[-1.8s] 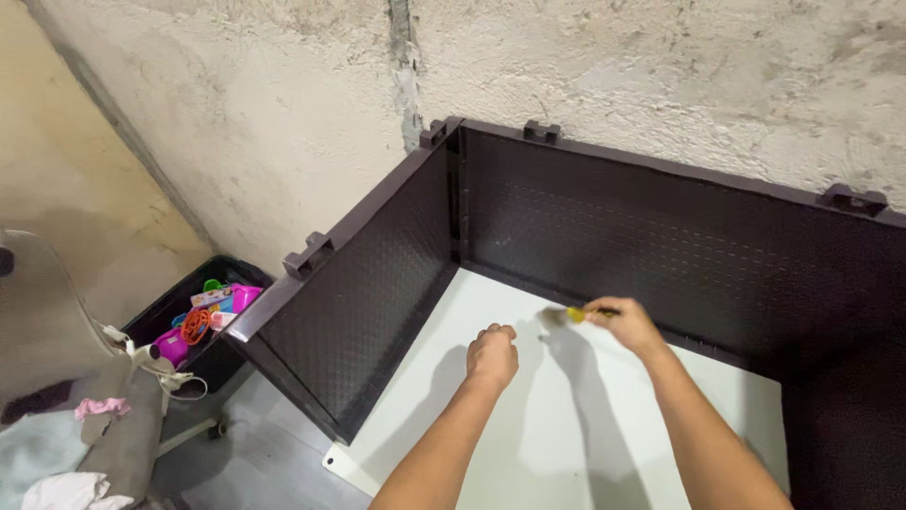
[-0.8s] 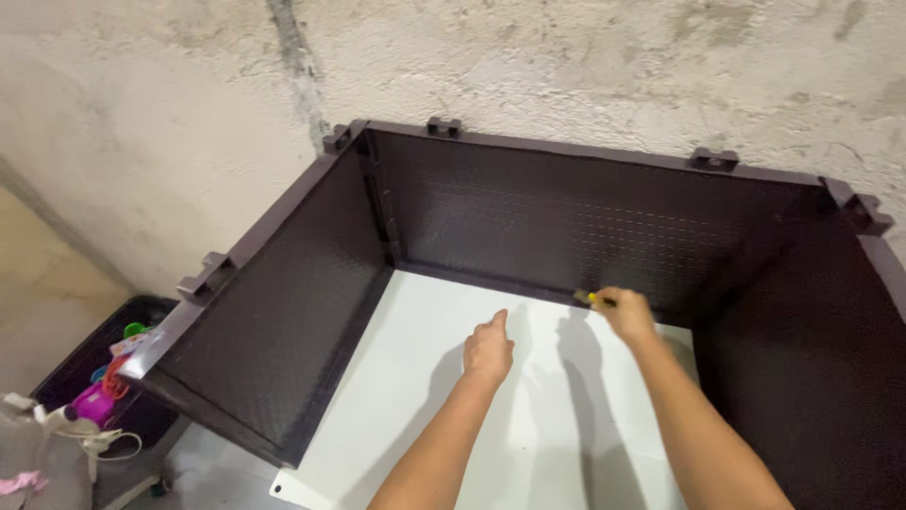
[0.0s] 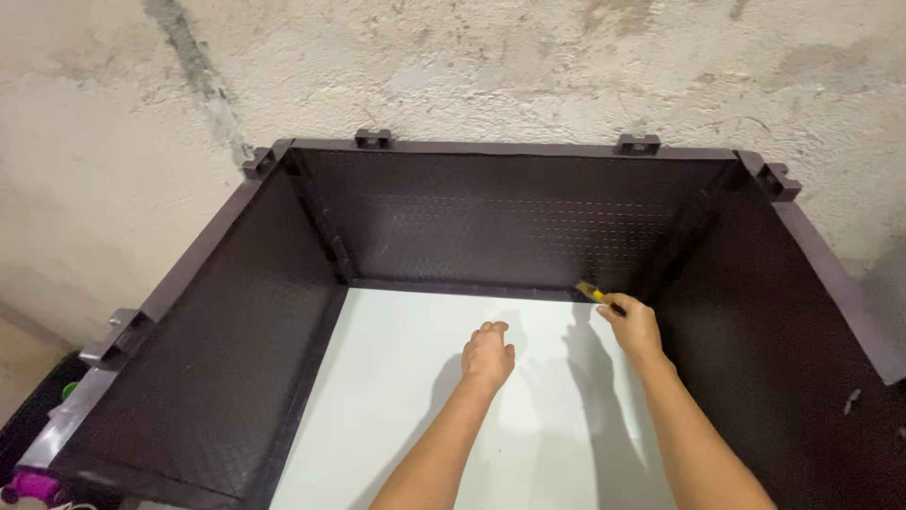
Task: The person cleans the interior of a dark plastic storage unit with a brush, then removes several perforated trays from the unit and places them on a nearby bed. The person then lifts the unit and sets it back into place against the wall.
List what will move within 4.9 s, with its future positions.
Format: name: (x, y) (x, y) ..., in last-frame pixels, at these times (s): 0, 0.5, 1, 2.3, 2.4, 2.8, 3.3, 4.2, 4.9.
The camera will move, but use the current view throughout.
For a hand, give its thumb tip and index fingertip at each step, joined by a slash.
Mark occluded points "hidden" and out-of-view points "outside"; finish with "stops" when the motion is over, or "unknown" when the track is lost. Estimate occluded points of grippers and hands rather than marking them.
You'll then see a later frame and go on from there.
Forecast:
yellow-handled paintbrush: (599, 296) (589, 302) (644, 312) (625, 320) (598, 318) (524, 327) (452, 363) (417, 355) (387, 305)
left hand: (507, 349)/(503, 326) (548, 361)/(546, 338) (577, 364)/(577, 341) (482, 377)/(471, 346) (479, 378)/(468, 348) (455, 383)/(441, 352) (443, 384)/(428, 354) (425, 388)/(410, 355) (379, 394)/(359, 365)
right hand: (599, 313)/(604, 302) (589, 322)/(590, 309) (637, 317)/(640, 307) (615, 337)/(620, 323) (591, 335)/(595, 323) (530, 352)/(529, 334) (468, 382)/(467, 362) (437, 366)/(430, 347) (390, 322)/(390, 308)

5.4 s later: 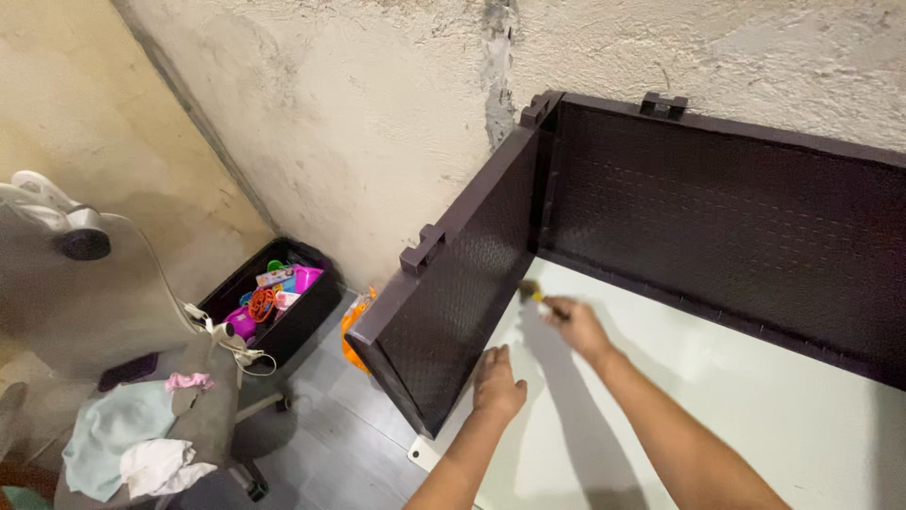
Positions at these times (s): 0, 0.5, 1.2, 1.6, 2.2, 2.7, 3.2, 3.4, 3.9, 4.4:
yellow-handled paintbrush: (539, 297) (523, 430) (546, 492) (526, 448) (614, 370) (583, 428) (661, 416) (630, 469) (725, 439) outside
left hand: (524, 383)/(502, 345) (513, 394)/(484, 376) (493, 468)/(462, 435) (494, 461)/(470, 434) (524, 448)/(489, 414) (546, 467)/(522, 419) (537, 475)/(507, 430) (559, 494)/(537, 450) (594, 508)/(560, 449) outside/(611, 464)
right hand: (542, 317)/(541, 303) (522, 449)/(515, 423) (564, 503)/(552, 474) (547, 474)/(538, 448) (624, 389)/(621, 372) (596, 458)/(589, 431) (668, 441)/(669, 419) (644, 506)/(638, 469) (734, 471)/(733, 445) outside

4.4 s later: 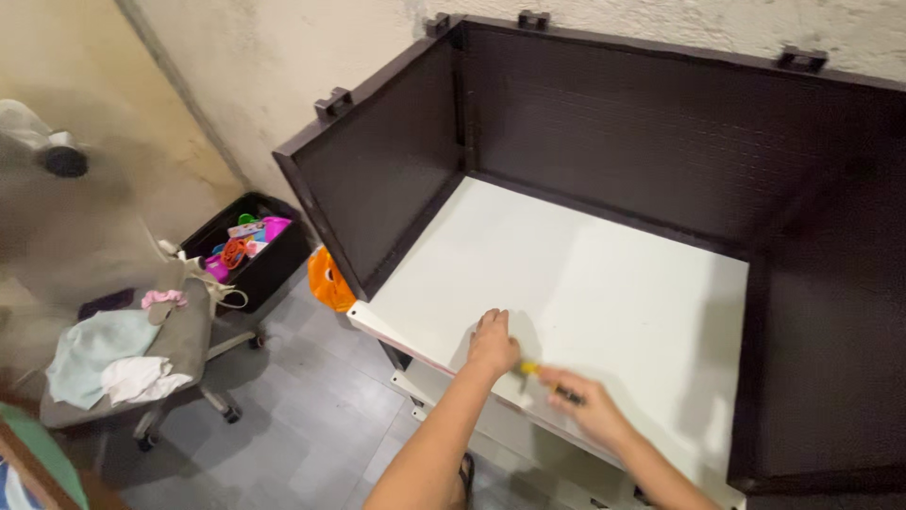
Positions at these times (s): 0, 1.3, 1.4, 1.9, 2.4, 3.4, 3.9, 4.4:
yellow-handled paintbrush: (534, 370) (559, 315) (550, 349) (587, 417) (631, 479) outside outside outside
left hand: (511, 338)/(502, 310) (524, 349)/(515, 314) (523, 348)/(518, 313) (530, 377)/(537, 347) (551, 428)/(560, 389) (802, 468)/(782, 410) (830, 439)/(816, 430) (819, 430)/(804, 424)
right hand: (550, 397)/(541, 375) (566, 340)/(564, 319) (561, 376)/(556, 355) (604, 443)/(608, 416) outside/(642, 496) outside outside outside

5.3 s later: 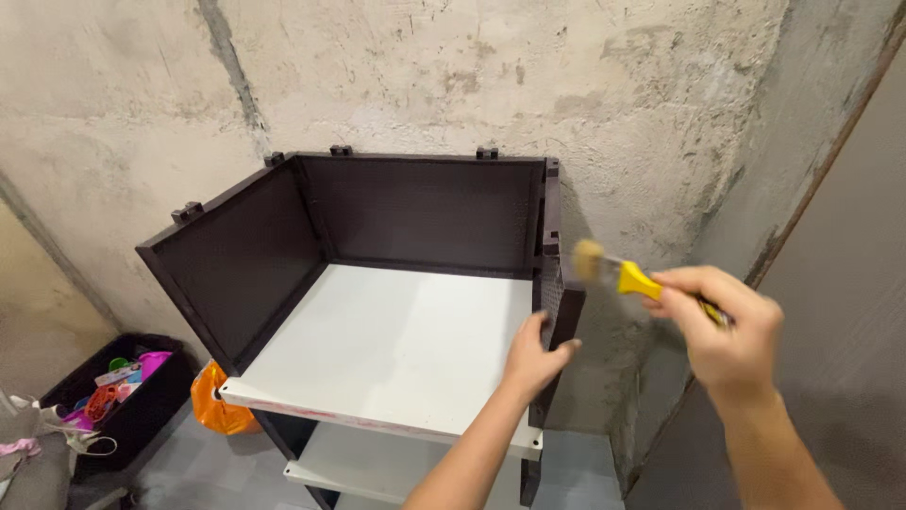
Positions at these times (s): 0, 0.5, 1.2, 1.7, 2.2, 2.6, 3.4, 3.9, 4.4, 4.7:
yellow-handled paintbrush: (636, 280) (615, 226) (601, 221) (602, 200) (581, 221) (600, 221) (605, 204) (589, 182) (603, 169) (605, 159)
left hand: (573, 343)/(545, 314) (589, 288)/(526, 249) (568, 275)/(541, 229) (562, 271)/(528, 244) (559, 263)/(545, 261) (570, 264)/(551, 252) (569, 259)/(535, 227) (579, 247)/(553, 221) (567, 236)/(549, 213) (561, 233)/(545, 204)
right hand: (667, 294)/(657, 282) (634, 227)/(627, 224) (628, 193)/(624, 202) (619, 190)/(614, 194) (602, 211)/(596, 214) (629, 200)/(617, 205) (632, 188)/(623, 193) (613, 161)/(607, 168) (627, 152)/(621, 157) (626, 147)/(619, 152)

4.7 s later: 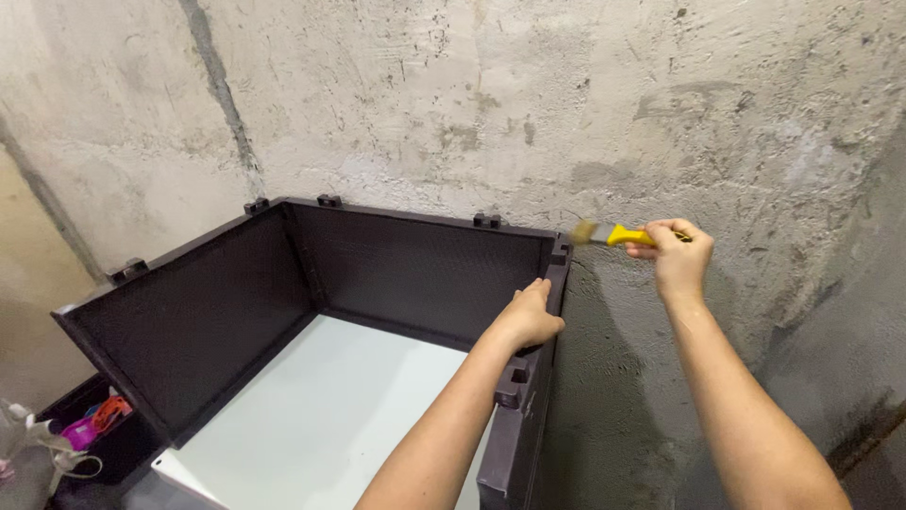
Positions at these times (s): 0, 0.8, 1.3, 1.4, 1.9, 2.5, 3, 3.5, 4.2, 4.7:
yellow-handled paintbrush: (621, 235) (573, 370) (566, 395) (571, 373) (575, 412) (569, 409) (579, 427) (566, 468) (573, 464) (569, 490)
left hand: (558, 322)/(545, 279) (550, 321)/(537, 286) (544, 322)/(530, 284) (547, 324)/(531, 282) (538, 320)/(537, 276) (535, 319)/(533, 275) (538, 318)/(533, 277) (536, 319)/(532, 271) (541, 314)/(535, 266) (543, 313)/(540, 267)
right hand: (651, 224)/(641, 228) (602, 383)/(596, 382) (594, 401)/(586, 400) (602, 384)/(595, 383) (612, 423)/(604, 422) (609, 405)/(600, 405) (634, 427)/(619, 424) (613, 478)/(601, 474) (639, 481)/(621, 475) outside/(615, 504)

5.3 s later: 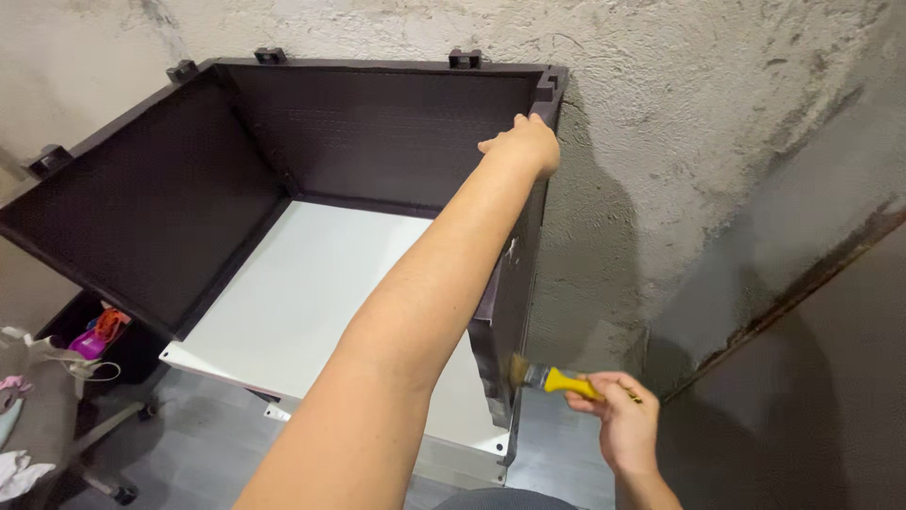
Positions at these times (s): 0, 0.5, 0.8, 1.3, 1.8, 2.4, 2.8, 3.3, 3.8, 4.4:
yellow-handled paintbrush: (558, 381) (589, 351) (582, 389) (551, 415) (553, 346) (550, 247) (557, 248) (562, 229) (553, 273) (574, 166)
left hand: (531, 171)/(528, 114) (531, 175)/(529, 116) (533, 173)/(528, 118) (523, 174)/(520, 118) (530, 173)/(522, 120) (513, 174)/(506, 125) stops
right hand: (603, 379)/(590, 378) (660, 372)/(642, 365) (647, 399)/(626, 391) (583, 406)/(573, 406) (584, 336)/(574, 337) (559, 250)/(557, 249) (580, 236)/(574, 241) (584, 222)/(578, 224) (577, 249)/(572, 256) (608, 162)/(601, 170)

